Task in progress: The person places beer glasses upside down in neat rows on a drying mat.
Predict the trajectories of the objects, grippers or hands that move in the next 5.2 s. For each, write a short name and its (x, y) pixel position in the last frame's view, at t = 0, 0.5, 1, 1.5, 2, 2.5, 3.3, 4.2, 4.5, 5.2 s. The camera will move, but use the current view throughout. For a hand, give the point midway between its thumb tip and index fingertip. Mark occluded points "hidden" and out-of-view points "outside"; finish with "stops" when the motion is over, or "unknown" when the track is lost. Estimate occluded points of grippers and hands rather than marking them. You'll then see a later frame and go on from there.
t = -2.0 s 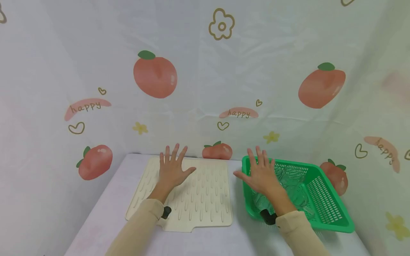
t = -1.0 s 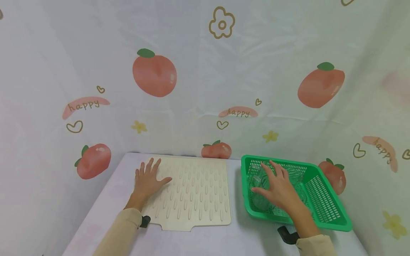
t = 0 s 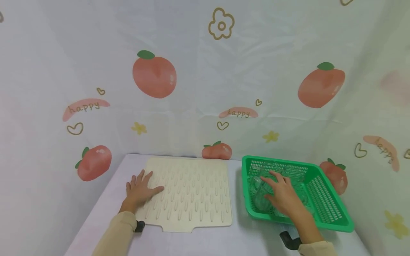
clear glass beer mug: (264, 198) (264, 198) (264, 198) (264, 196) (263, 186) (262, 177) (245, 164) (219, 159) (209, 159) (189, 161)
right hand: (262, 189) (258, 191) (260, 191) (258, 192) (261, 184) (263, 175) (255, 162) (229, 158) (219, 158) (198, 159)

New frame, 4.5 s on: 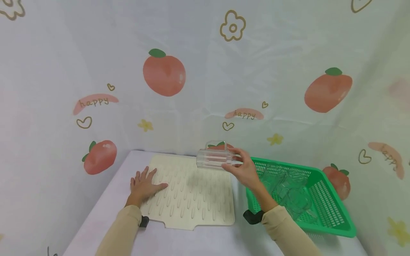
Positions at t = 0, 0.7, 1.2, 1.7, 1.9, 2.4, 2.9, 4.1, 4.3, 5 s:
clear glass beer mug: (215, 159) (195, 159) (189, 160) (180, 163) (178, 164) (174, 164) (173, 163) (173, 166) (173, 168) (170, 165)
left hand: (158, 178) (158, 178) (158, 178) (158, 178) (158, 175) (159, 162) (162, 160) (165, 162) stops
right hand: (225, 158) (203, 158) (195, 160) (185, 165) (182, 165) (179, 166) (178, 166) (181, 161) (180, 161) (180, 164)

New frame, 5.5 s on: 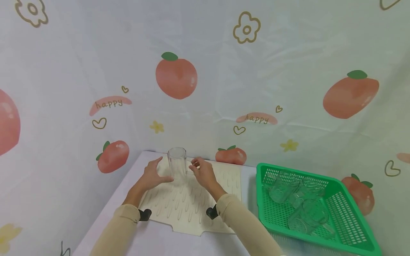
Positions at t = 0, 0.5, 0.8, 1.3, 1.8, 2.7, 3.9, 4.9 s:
left hand: (164, 168) (161, 181) stops
right hand: (187, 165) (181, 164) (182, 165) (182, 166) (183, 166) (189, 164) (222, 165) (265, 162)

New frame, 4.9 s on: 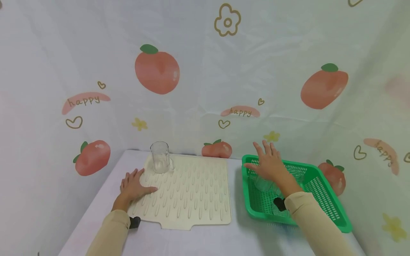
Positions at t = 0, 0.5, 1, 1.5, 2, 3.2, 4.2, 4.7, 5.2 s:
clear glass beer mug: (266, 179) (266, 179) (266, 179) (267, 178) (267, 178) (264, 153) (232, 154) (219, 154) (210, 157)
right hand: (249, 155) (260, 161) (260, 168) (263, 173) (263, 173) (265, 149) (238, 153) (226, 155) (217, 157)

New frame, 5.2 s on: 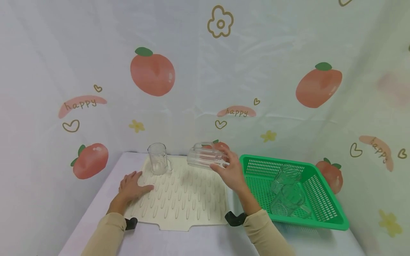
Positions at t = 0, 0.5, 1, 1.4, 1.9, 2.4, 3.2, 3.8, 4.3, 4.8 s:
clear glass beer mug: (206, 157) (202, 161) (200, 162) (197, 162) (195, 163) (194, 165) (193, 168) (191, 171) (191, 171) (192, 162)
left hand: (143, 180) (139, 168) (153, 155) (175, 157) (185, 160) (186, 162) (188, 167) (189, 172) (189, 172) (178, 160)
right hand: (213, 157) (208, 162) (205, 163) (204, 164) (203, 166) (203, 169) (203, 166) (195, 170) (195, 173) (201, 165)

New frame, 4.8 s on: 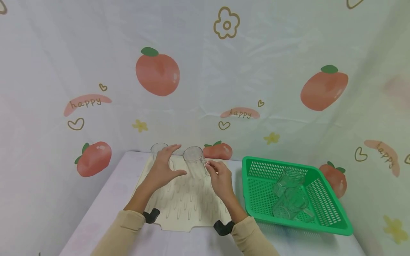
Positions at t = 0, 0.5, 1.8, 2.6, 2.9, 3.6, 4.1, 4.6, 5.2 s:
clear glass beer mug: (195, 162) (202, 158) (203, 162) stops
left hand: (181, 160) (150, 156) (144, 182) stops
right hand: (204, 165) (210, 162) (212, 166) (210, 163) (207, 160) (220, 154) (239, 151) (256, 153) (273, 160)

